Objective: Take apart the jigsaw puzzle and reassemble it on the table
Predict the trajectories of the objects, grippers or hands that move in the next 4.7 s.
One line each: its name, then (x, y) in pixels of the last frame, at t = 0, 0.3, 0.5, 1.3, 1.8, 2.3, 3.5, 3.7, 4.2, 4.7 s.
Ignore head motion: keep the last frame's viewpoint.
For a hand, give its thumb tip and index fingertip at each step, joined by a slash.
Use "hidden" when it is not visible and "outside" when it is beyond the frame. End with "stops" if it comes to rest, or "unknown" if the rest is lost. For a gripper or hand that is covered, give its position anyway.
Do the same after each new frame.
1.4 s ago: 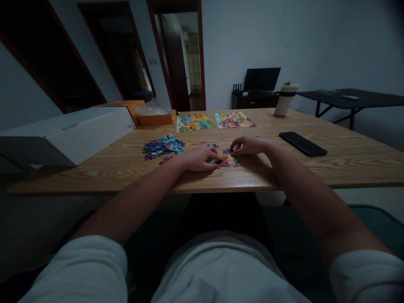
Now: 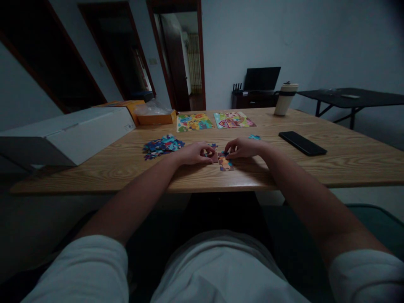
brown puzzle piece with light blue edge: (214, 157) (216, 157) (216, 157) (202, 155) (200, 156) (208, 158) (209, 157) (208, 159) (211, 158) (214, 152)
left hand: (212, 162)/(215, 154) (212, 160)/(217, 159) (214, 161)/(217, 159) (199, 159)/(205, 155) (202, 162)/(202, 151) (208, 163)/(211, 151) (208, 163)/(211, 156) (207, 166)/(208, 154) (210, 164)/(208, 156) (212, 158)/(212, 149)

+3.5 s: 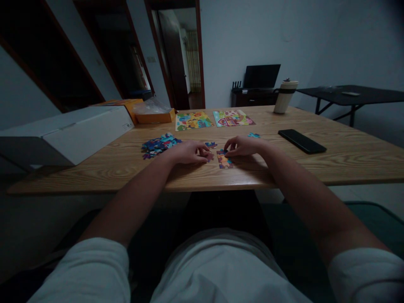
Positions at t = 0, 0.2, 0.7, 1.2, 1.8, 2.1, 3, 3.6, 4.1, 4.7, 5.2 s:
right hand: (225, 157)/(225, 152) (225, 157)/(225, 152) (225, 156)/(224, 152) (225, 157)/(224, 152) (227, 163)/(223, 152) (227, 164)/(224, 153) (226, 161)/(223, 152) (222, 157)/(219, 154) (220, 156)/(217, 154) stops

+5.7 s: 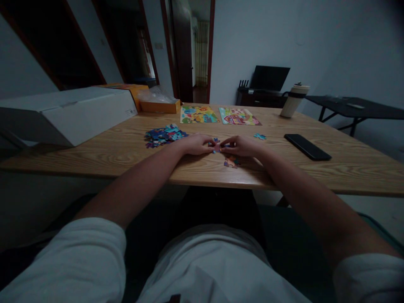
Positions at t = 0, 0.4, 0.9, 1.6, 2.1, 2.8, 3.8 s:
navy and orange puzzle piece: (225, 147) (226, 148) (224, 148) (234, 143) (237, 150) (244, 147) (241, 146)
left hand: (215, 150)/(216, 147) (215, 151)/(217, 147) (214, 153)/(217, 150) (212, 154)/(216, 150) (212, 152)/(215, 146) (207, 137)/(207, 133) (211, 153)/(209, 148)
right hand: (221, 150)/(220, 147) (220, 151)/(219, 149) (228, 153)/(225, 145) (238, 145)/(236, 142) (244, 151)/(238, 149) (249, 147)/(244, 147) (237, 147)/(232, 140)

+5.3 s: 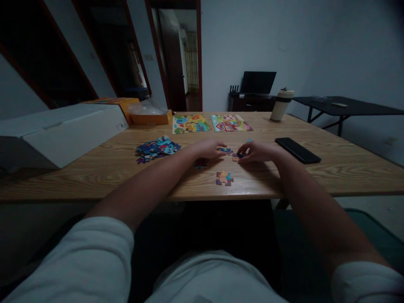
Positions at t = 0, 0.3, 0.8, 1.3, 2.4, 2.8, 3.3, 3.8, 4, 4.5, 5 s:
navy and orange puzzle piece: (239, 156) (237, 154) (232, 156) (230, 156) (233, 163) (234, 160) (227, 165) (228, 165) (228, 166) (232, 161) (233, 162)
orange and teal puzzle piece: (224, 178) (224, 178) (224, 178) (224, 178) (224, 178) (224, 178) (228, 178) (228, 177) (228, 177) (234, 172) (234, 173)
blue puzzle piece: (225, 151) (221, 151) (220, 149) (219, 150) (214, 154) stops
left hand: (224, 155)/(225, 149) (225, 155)/(223, 151) (222, 153)/(224, 149) (220, 154)/(223, 152) (204, 161)/(201, 157) (215, 170)/(218, 164) (226, 183)/(223, 178) (226, 183)/(224, 176) (224, 179)/(223, 170) (162, 139)/(161, 137) unknown
right hand: (238, 163)/(238, 156) (237, 159)/(235, 154) (232, 161)/(228, 155) (230, 162)/(227, 157) (231, 173)/(227, 160) (241, 169)/(235, 155) (230, 169)/(225, 162) (231, 171)/(225, 168) (232, 178)/(225, 167) (238, 171)/(231, 162) (239, 171)/(232, 163)

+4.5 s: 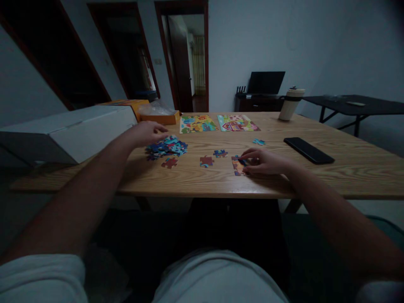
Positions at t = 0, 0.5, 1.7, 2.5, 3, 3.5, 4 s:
reddish brown puzzle piece: (169, 162) hidden (207, 154) (208, 156) (206, 156) stops
right hand: (244, 170)/(238, 162) (245, 171)/(238, 162) (215, 168)/(207, 166) (215, 166)/(208, 164) (212, 168)/(205, 165) (212, 170)/(207, 165) (221, 169)/(215, 169)

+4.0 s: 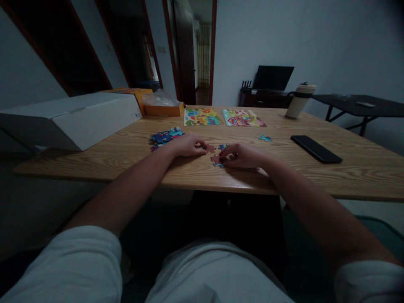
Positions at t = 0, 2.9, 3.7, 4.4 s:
blue puzzle piece with orange back: hidden (191, 130) (164, 141) (142, 141)
pile of loose puzzle pieces: (166, 138) (166, 138) (166, 138) (180, 141)
left hand: (206, 153)/(208, 149) (187, 128)/(185, 129) (171, 147)/(173, 141) (188, 142)/(189, 139)

